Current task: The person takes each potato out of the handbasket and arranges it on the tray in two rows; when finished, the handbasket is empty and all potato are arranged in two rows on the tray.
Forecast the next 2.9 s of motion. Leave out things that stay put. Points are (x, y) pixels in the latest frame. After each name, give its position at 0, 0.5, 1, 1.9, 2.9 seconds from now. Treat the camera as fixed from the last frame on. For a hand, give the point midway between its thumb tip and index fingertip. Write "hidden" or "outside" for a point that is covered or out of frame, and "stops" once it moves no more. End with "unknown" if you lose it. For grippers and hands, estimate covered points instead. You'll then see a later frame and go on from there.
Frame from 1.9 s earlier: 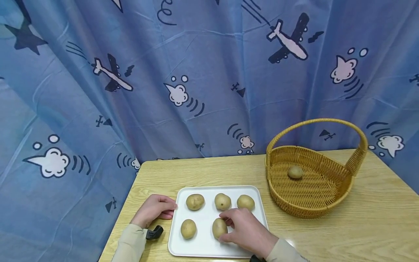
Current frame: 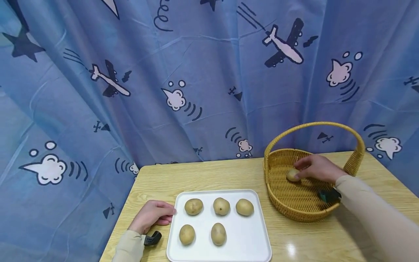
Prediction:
round brown potato: (293, 175) (293, 175) (291, 171) (257, 210) (246, 231)
right hand: (300, 170) (298, 172) (295, 170) (261, 210) (250, 232)

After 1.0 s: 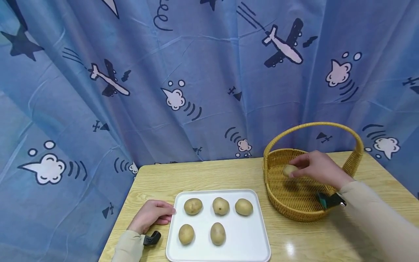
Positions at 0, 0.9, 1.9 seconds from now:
round brown potato: (291, 171) (256, 210) (245, 230)
right hand: (294, 170) (260, 209) (249, 232)

